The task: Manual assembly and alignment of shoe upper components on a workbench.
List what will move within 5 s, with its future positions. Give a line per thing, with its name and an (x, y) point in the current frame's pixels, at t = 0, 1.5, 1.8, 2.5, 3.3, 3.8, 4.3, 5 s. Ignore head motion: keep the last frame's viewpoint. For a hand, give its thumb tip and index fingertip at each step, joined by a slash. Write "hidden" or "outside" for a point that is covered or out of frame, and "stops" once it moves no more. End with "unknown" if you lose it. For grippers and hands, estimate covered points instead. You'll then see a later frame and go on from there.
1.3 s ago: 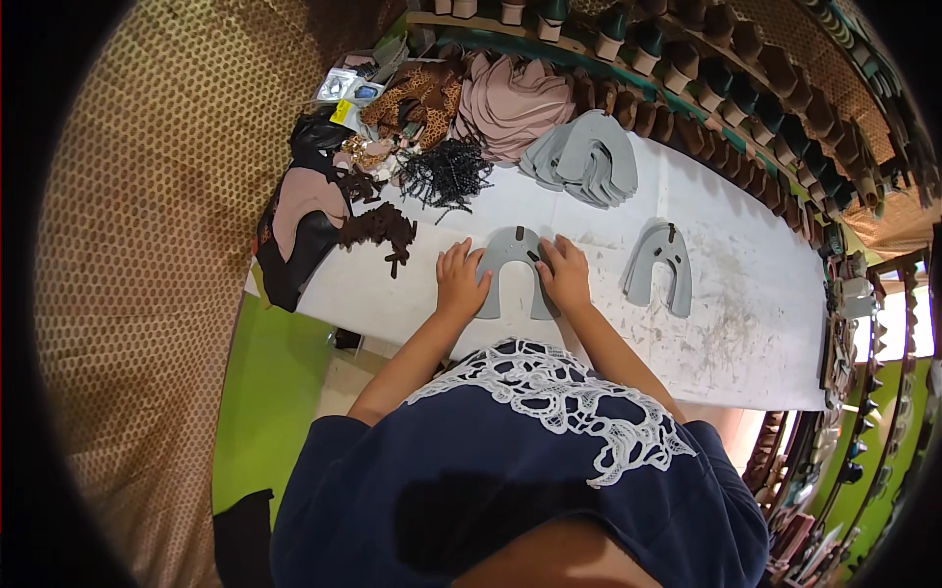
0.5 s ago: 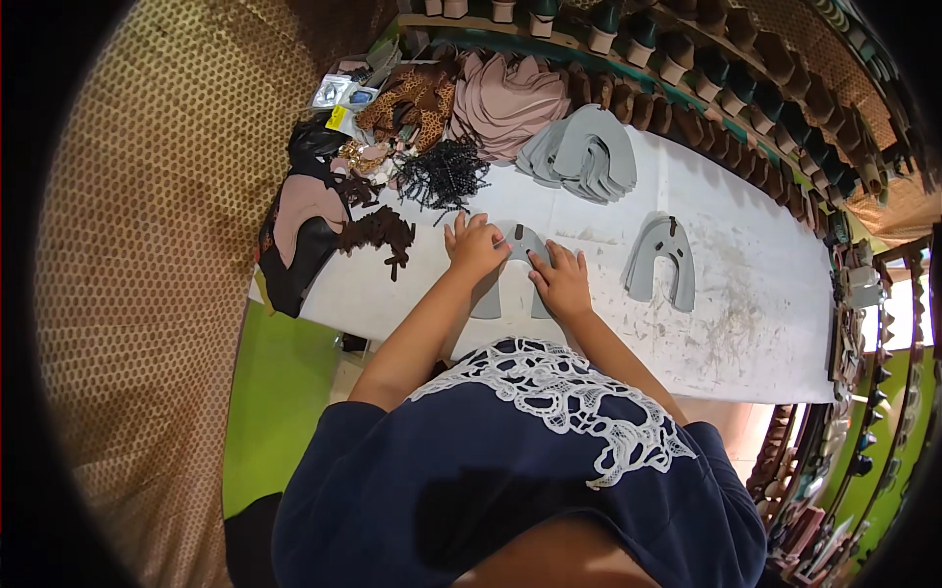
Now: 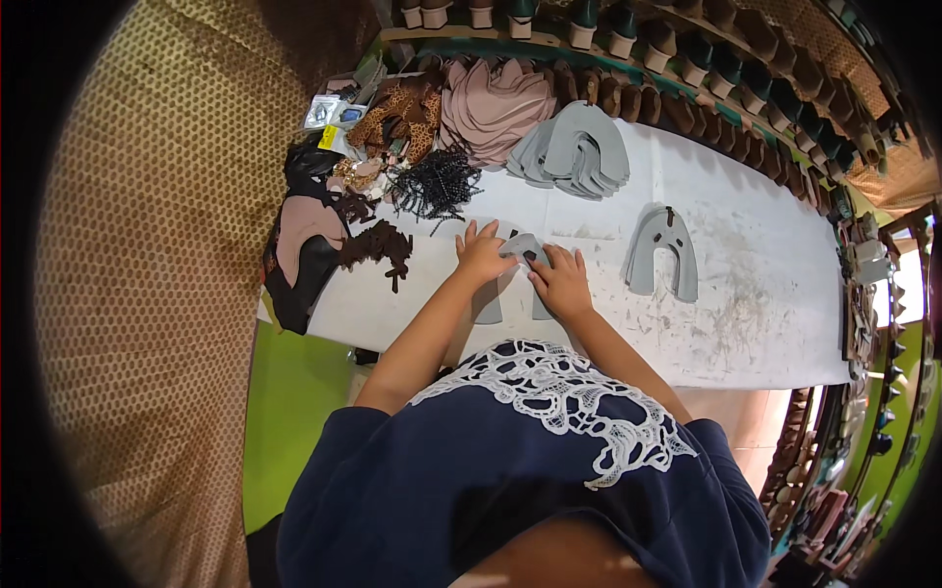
small dark brown strip: (530, 256) (529, 258) (526, 258) (527, 257) (530, 255) (518, 240) (523, 240) hidden
left hand: (517, 264)/(504, 251) (514, 252)/(515, 249) (518, 247)/(512, 245) (511, 243)/(505, 224) (494, 266)/(488, 249) (501, 279)/(505, 276) (507, 284)/(510, 281) (513, 274)/(505, 247)
right hand: (533, 276)/(532, 259) (532, 277)/(530, 260) (530, 277)/(526, 259) (531, 277)/(528, 259) (541, 258)/(542, 252) (527, 234)/(522, 230) (525, 233)/(524, 228) (523, 243)/(522, 222)

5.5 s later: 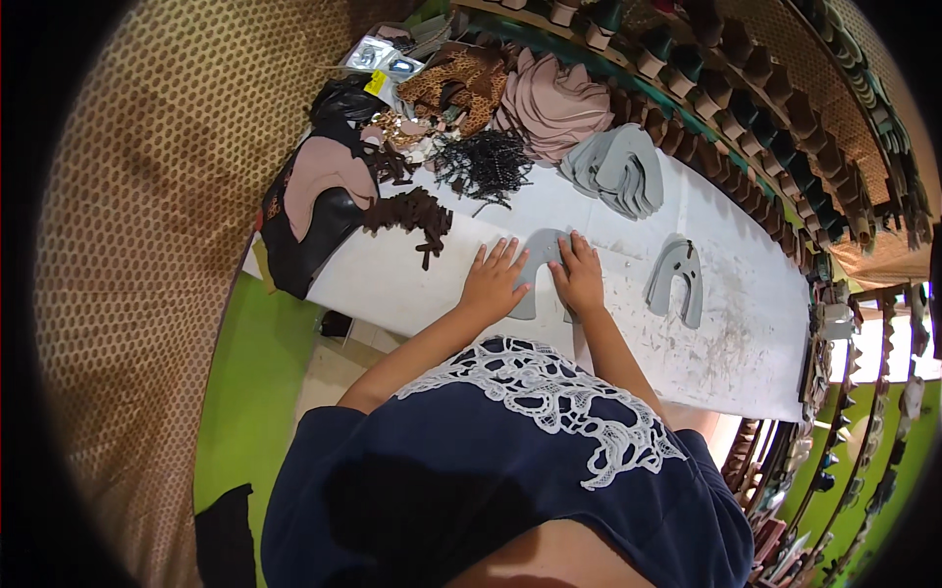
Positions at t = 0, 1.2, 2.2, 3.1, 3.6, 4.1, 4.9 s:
small dark brown strip: hidden (567, 258) (567, 258) (566, 257) (558, 242) (552, 238) (540, 251)
left hand: (527, 286)/(525, 251) (456, 280)/(428, 246) (527, 260)/(524, 258) (529, 269)/(533, 256) (533, 282)/(538, 257) (537, 282)/(537, 256) (526, 280)/(529, 258)
right hand: (551, 265)/(561, 238) (451, 251)/(460, 244) (560, 277)/(561, 273) (566, 260)/(568, 252) (550, 247)/(559, 237) (545, 246)/(552, 241) (544, 217)/(540, 242)

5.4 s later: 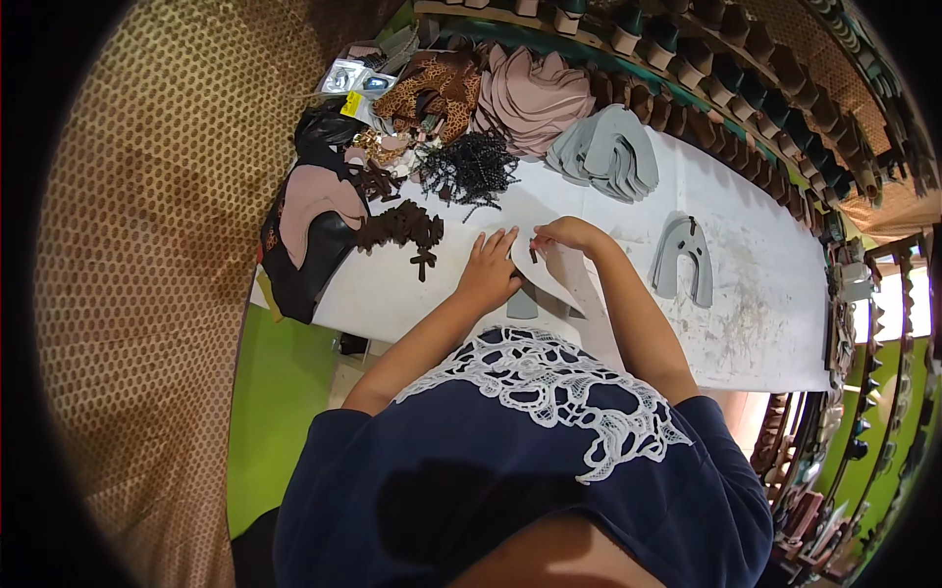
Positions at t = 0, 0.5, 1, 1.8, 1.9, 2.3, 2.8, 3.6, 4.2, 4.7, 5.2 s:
gray U-shaped shoe upper: (533, 262) (536, 255) (531, 262) (527, 263) (527, 263) (529, 263) (531, 265) (535, 263) (542, 255) (543, 246) (539, 246)
small dark brown strip: (533, 251) (542, 247) (537, 250) (534, 253) (534, 253) (536, 253) (541, 251) (545, 248) (559, 245) hidden hidden
left hand: (521, 279)/(520, 263) (528, 276)/(528, 254) (519, 276)/(522, 256) (518, 277)/(520, 251) (518, 278)/(520, 252) (518, 279)/(522, 253) (520, 279)/(523, 253) (524, 277)/(526, 253) (529, 275)/(538, 253) stops
right hand: (536, 233)/(536, 245) (545, 249)/(544, 244) (546, 251)/(546, 248) (547, 249)/(550, 248) (547, 250)/(550, 249) (550, 249)/(554, 249) (555, 247)/(557, 246) (553, 243)/(557, 242) (551, 266)/(571, 257) (551, 243)/(561, 234) (540, 256)/(554, 239)

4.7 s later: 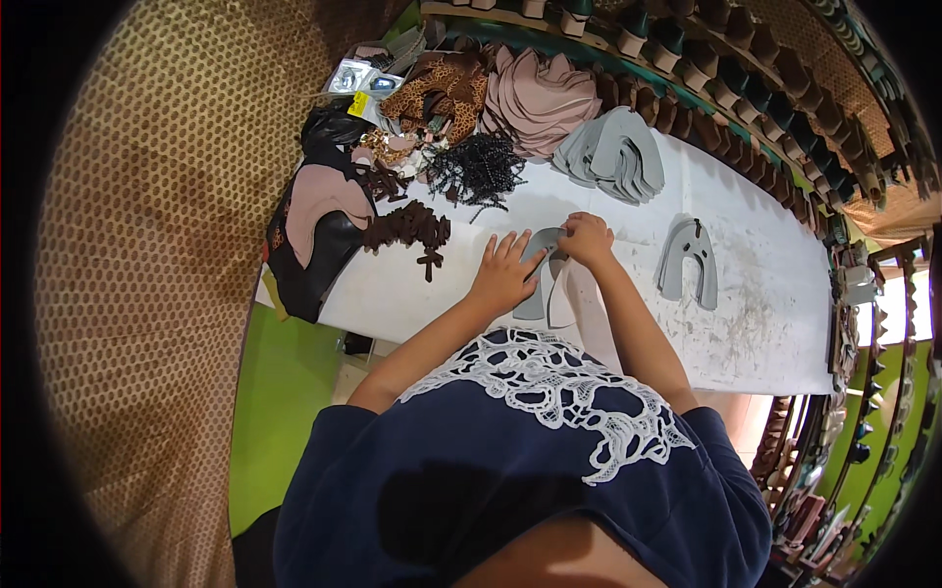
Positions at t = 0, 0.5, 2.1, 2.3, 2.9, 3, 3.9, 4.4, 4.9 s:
right hand: (555, 245)/(565, 235) (545, 258)/(558, 240) (590, 258)/(596, 252) (574, 263)/(577, 256) (574, 261)/(577, 255) (574, 261)/(578, 254) (581, 272)/(589, 255) stops

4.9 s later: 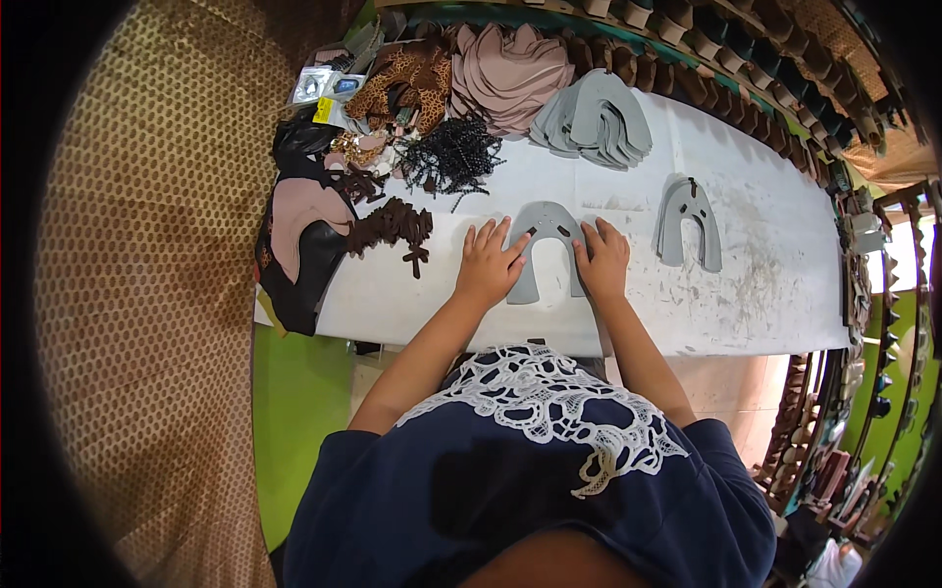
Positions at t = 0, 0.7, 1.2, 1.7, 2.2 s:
gray U-shaped shoe upper: (548, 223) (545, 223) (543, 222) (638, 230) (684, 204)
small dark brown strip: (564, 231) (564, 231) (564, 231) (648, 244) (695, 214)
left hand: (521, 260)/(527, 237) (518, 256)/(509, 227) (511, 247)/(505, 243) (604, 244)/(599, 245) (656, 212)/(649, 213)
right hand: (579, 243)/(587, 224) (581, 244)/(584, 235) (580, 246)/(583, 241) (658, 266)/(661, 264) (705, 231)/(703, 233)

